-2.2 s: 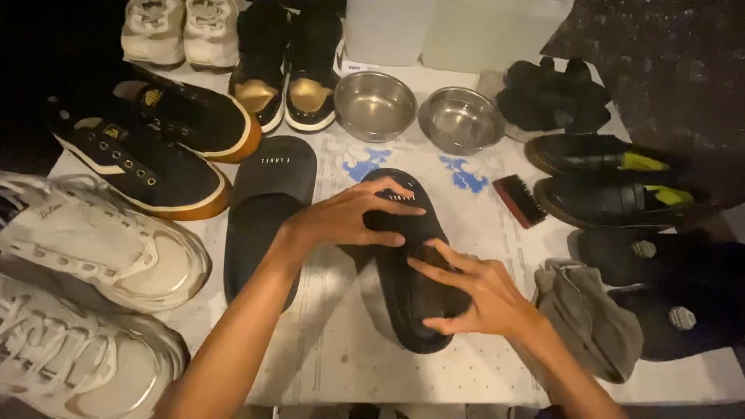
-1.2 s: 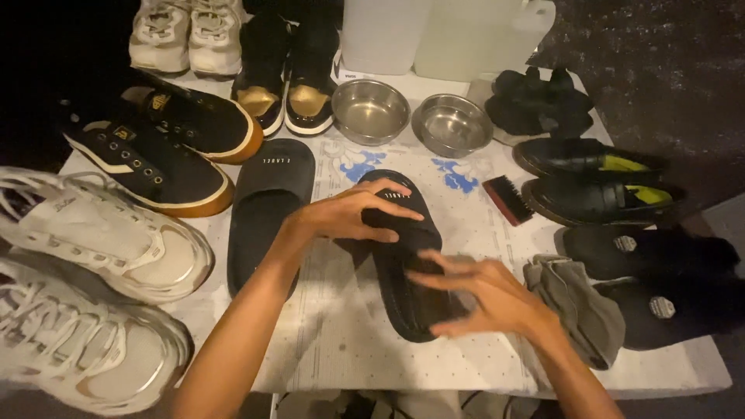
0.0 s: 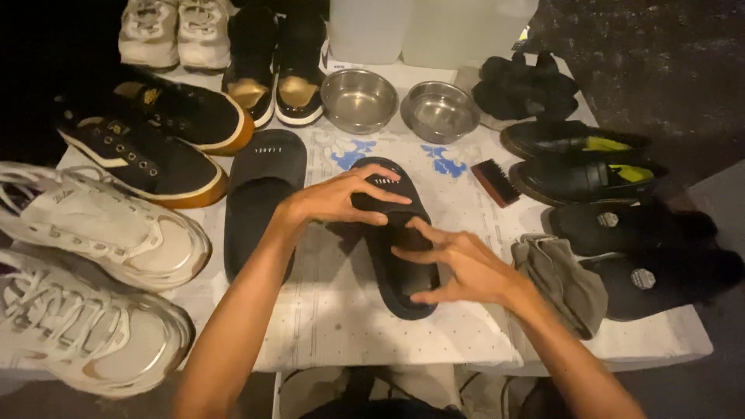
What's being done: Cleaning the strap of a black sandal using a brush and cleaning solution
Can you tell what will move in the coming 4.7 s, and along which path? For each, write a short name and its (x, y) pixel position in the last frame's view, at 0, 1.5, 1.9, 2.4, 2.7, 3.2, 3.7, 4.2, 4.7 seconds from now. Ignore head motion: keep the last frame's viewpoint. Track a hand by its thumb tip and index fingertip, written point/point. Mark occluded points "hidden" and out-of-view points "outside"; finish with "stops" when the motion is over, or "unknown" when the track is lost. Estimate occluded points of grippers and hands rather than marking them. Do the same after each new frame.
black brush with white bristles: (416, 263) (428, 277) (418, 264) (414, 257) (416, 257) (424, 282) (428, 274) (423, 257) (450, 279)
right hand: (412, 305)/(399, 263) (428, 322)/(409, 275) (415, 309)/(402, 264) (419, 302)/(406, 259) (408, 303)/(401, 256) (412, 327)/(394, 274) (425, 319)/(401, 269) (426, 301)/(407, 261) (458, 316)/(433, 277)

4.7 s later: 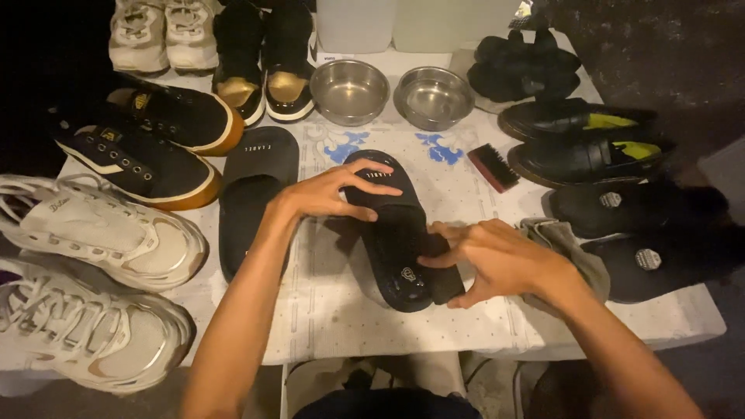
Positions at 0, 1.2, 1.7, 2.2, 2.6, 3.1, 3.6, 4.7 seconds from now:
black brush with white bristles: (441, 268) (435, 280) (427, 250) (433, 272) (423, 272) (409, 244) (416, 268) (422, 253)
right hand: (449, 305)/(424, 266) (434, 317)/(422, 268) (427, 290)/(409, 246) (440, 311)/(417, 269) (421, 318)/(403, 268) (410, 282)/(393, 241) (410, 310)/(396, 264) (432, 291)/(403, 252)

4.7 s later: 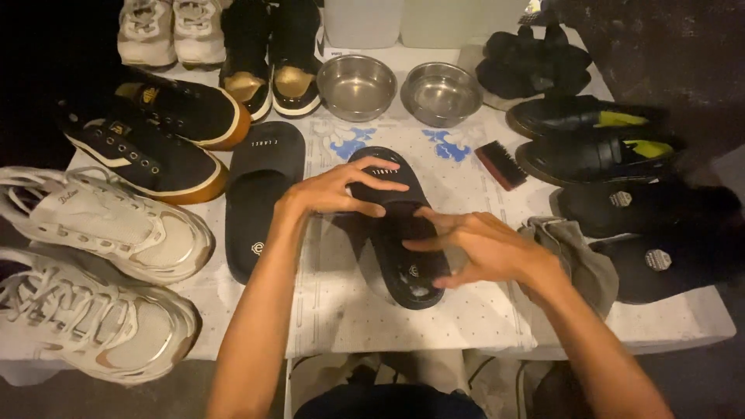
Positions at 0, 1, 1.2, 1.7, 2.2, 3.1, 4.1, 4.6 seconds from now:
black brush with white bristles: (427, 249) (431, 249) (447, 267) (425, 253) (418, 248) (419, 246) (412, 235) (406, 230)
right hand: (437, 287)/(408, 249) (434, 286)/(413, 248) (456, 309)/(421, 268) (426, 293)/(416, 258) (418, 284)/(396, 240) (417, 268)/(405, 233) (404, 248)/(390, 219) (389, 245)/(382, 212)

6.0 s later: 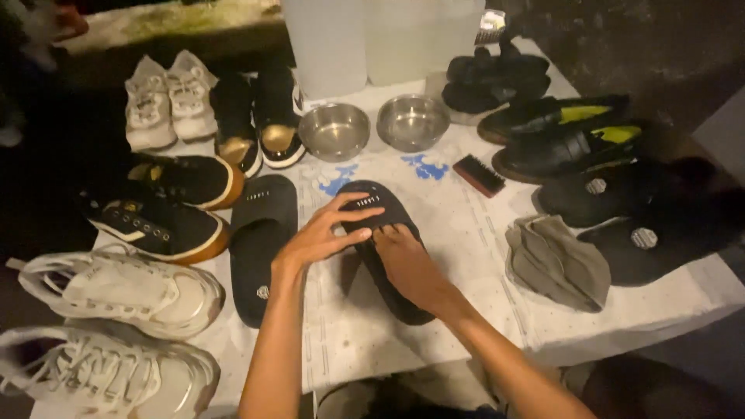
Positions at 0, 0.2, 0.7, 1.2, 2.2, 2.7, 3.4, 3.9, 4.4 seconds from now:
left hand: (372, 238)/(382, 212) (371, 235)/(380, 211) (372, 235)/(381, 210) (376, 235)/(385, 211) (371, 235)/(382, 212) (373, 232)/(383, 209) (377, 227)/(388, 207) stops
right hand: (379, 250)/(377, 230) (401, 268)/(390, 240) (398, 264)/(387, 238) (380, 248)/(380, 232) (378, 255)/(374, 235) (380, 237)/(377, 231) (404, 260)/(389, 233) (388, 240)/(380, 228) (392, 236)/(383, 224)

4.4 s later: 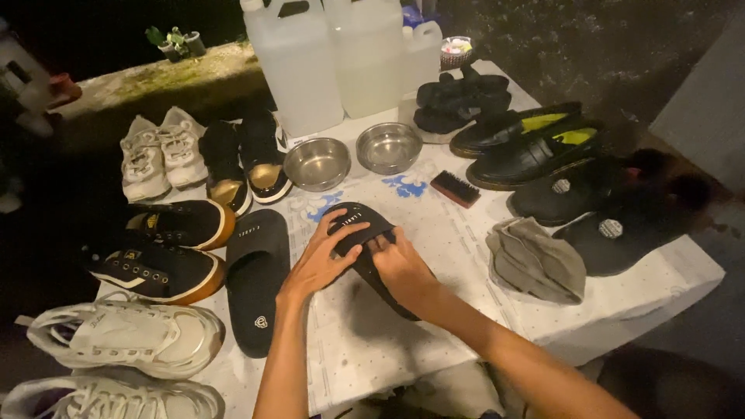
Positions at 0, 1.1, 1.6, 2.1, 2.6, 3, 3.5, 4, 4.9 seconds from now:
black brush with white bristles: hidden (397, 270) (383, 264) (380, 264) (381, 261) (386, 255) (386, 249) (397, 245) (414, 247)
right hand: (379, 256)/(369, 246) (397, 289)/(381, 272) (386, 274)/(375, 257) (386, 265)/(372, 247) (383, 253)/(369, 241) (388, 237)/(376, 237) (391, 236)/(378, 238) (411, 238)/(400, 238) (428, 247)/(418, 247)

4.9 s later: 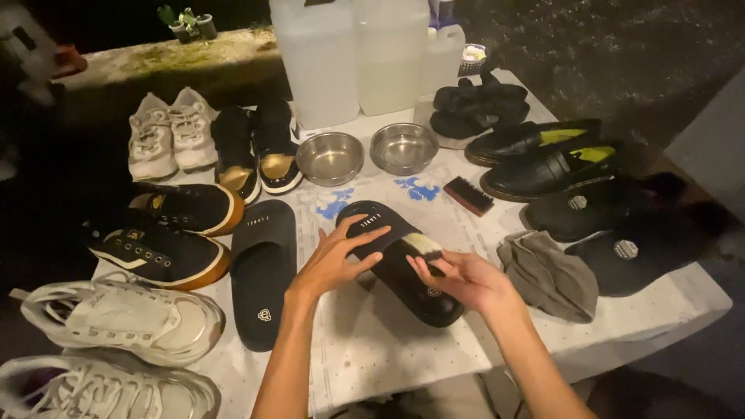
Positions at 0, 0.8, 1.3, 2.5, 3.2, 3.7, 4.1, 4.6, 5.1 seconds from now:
black brush with white bristles: (425, 253) (432, 255) (434, 261) (427, 251) (431, 253) (418, 254) (405, 250) (407, 253) (408, 256)
right hand: (439, 254)/(428, 253) (452, 261)/(441, 262) (457, 269)/(445, 263) (434, 266)/(417, 252) (454, 270)/(438, 258) (432, 280)/(419, 265) (400, 268)/(388, 245) (411, 274)/(396, 249) (416, 267)/(402, 253)

